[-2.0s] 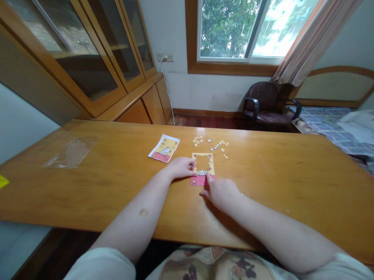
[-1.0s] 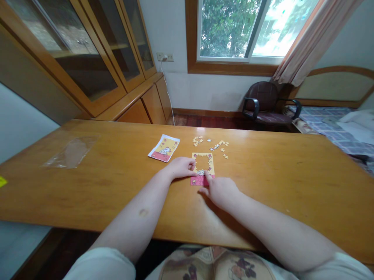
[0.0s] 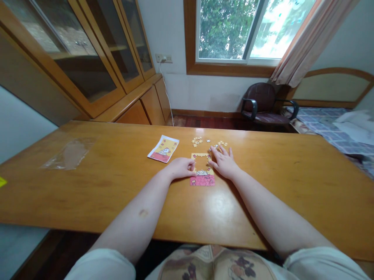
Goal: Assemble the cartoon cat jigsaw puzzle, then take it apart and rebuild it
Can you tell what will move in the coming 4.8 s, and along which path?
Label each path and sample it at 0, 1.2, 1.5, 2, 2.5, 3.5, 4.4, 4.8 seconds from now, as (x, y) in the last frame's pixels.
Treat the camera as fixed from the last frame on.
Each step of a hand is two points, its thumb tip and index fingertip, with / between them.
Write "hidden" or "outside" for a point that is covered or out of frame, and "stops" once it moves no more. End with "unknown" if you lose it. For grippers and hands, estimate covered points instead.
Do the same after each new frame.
yellow puzzle piece with white patch: (212, 149) (216, 154) hidden hidden hidden (214, 150) (209, 164) (210, 165)
right hand: (209, 161)/(211, 147) (219, 155)/(215, 156) (213, 156)/(214, 150) (215, 156)/(215, 150) (215, 154)/(219, 146) (213, 148)/(217, 149) (211, 167)/(212, 163) (217, 161)/(214, 160)

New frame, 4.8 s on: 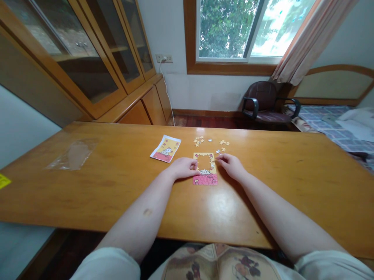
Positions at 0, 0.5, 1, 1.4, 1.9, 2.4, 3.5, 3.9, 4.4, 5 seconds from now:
left hand: (200, 174)/(194, 171) (200, 174)/(194, 171) (200, 173)/(194, 171) (200, 174)/(194, 170) (200, 172)/(197, 169) (206, 177)/(207, 171) (204, 176)/(207, 168) stops
right hand: (219, 161)/(216, 160) (213, 168)/(215, 167) (218, 165)/(214, 166) (214, 168)/(211, 167) (217, 166)/(214, 165) (213, 167)/(213, 168) (216, 165)/(217, 170) (215, 167)/(214, 170) stops

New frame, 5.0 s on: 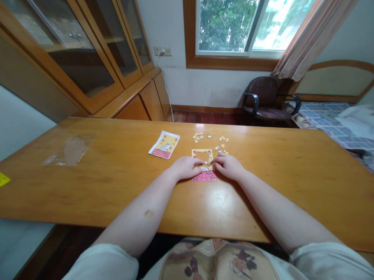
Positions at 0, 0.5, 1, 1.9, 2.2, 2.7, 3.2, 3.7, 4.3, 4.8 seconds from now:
right hand: (215, 163)/(211, 165) (215, 164)/(211, 164) (215, 164)/(210, 164) (214, 164)/(210, 164) (212, 165)/(209, 165) (218, 154)/(218, 149) (221, 151)/(219, 151) (219, 152)/(218, 151) (217, 153)/(217, 151) (219, 154)/(219, 155)

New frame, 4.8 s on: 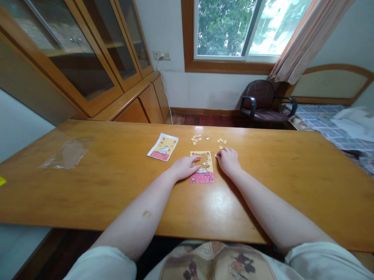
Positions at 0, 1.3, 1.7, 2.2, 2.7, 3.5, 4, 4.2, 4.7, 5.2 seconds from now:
white puzzle piece with black lines: (216, 156) (203, 171) (201, 170) stops
left hand: (199, 167)/(201, 159) (194, 159)/(194, 158) (194, 160)/(194, 160) (194, 164)/(197, 165) (192, 167)/(198, 169) (193, 168)/(199, 169) (193, 168)/(199, 169) (194, 168)/(199, 169) (194, 168)/(200, 168) (193, 165)/(200, 164)
right hand: (217, 156)/(217, 157) (206, 175)/(204, 176) (205, 174)/(202, 173) (205, 173)/(202, 172) (205, 172)/(203, 171) (205, 171)/(203, 170) (205, 172)/(203, 171) (204, 172)/(203, 171) (224, 155)/(223, 155) (220, 161)/(221, 161)

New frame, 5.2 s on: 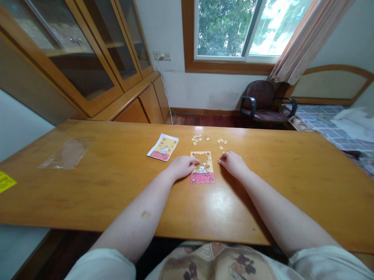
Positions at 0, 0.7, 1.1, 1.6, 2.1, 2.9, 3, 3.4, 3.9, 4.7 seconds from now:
white cat-pattern puzzle piece: (219, 161) (204, 166) stops
left hand: (193, 165)/(200, 164) (192, 163)/(197, 156) (198, 179)/(195, 156) (199, 179)/(197, 157) (200, 174)/(201, 161) (200, 174)/(203, 166) stops
right hand: (220, 161)/(221, 161) (205, 170)/(205, 170) (201, 190)/(204, 174) (199, 183)/(203, 169) (199, 179)/(202, 167) (203, 172)/(205, 164) (203, 172)/(205, 165) (203, 172)/(205, 165) (205, 170)/(205, 164) (206, 169)/(205, 166)

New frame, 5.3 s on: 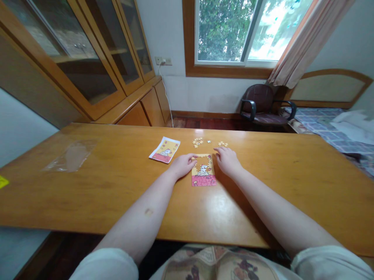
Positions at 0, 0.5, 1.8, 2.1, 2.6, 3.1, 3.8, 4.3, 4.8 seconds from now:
white and yellow puzzle piece: (209, 142) (209, 141) (208, 169) (209, 173) (206, 174) stops
left hand: (196, 161)/(197, 158) (194, 159)/(196, 157) (195, 160)/(196, 158) (197, 171)/(201, 171) (200, 175)/(205, 175) (201, 177)/(206, 177) (201, 178)/(207, 178) (201, 177)/(206, 177) (202, 177)/(207, 175)
right hand: (217, 153)/(214, 149) (211, 144)/(208, 145) (213, 171)/(209, 170) (213, 179)/(212, 182) (208, 177)/(209, 174) (210, 176)/(210, 179) (210, 176)/(209, 177) (210, 175)/(207, 175) (210, 175)/(207, 174)

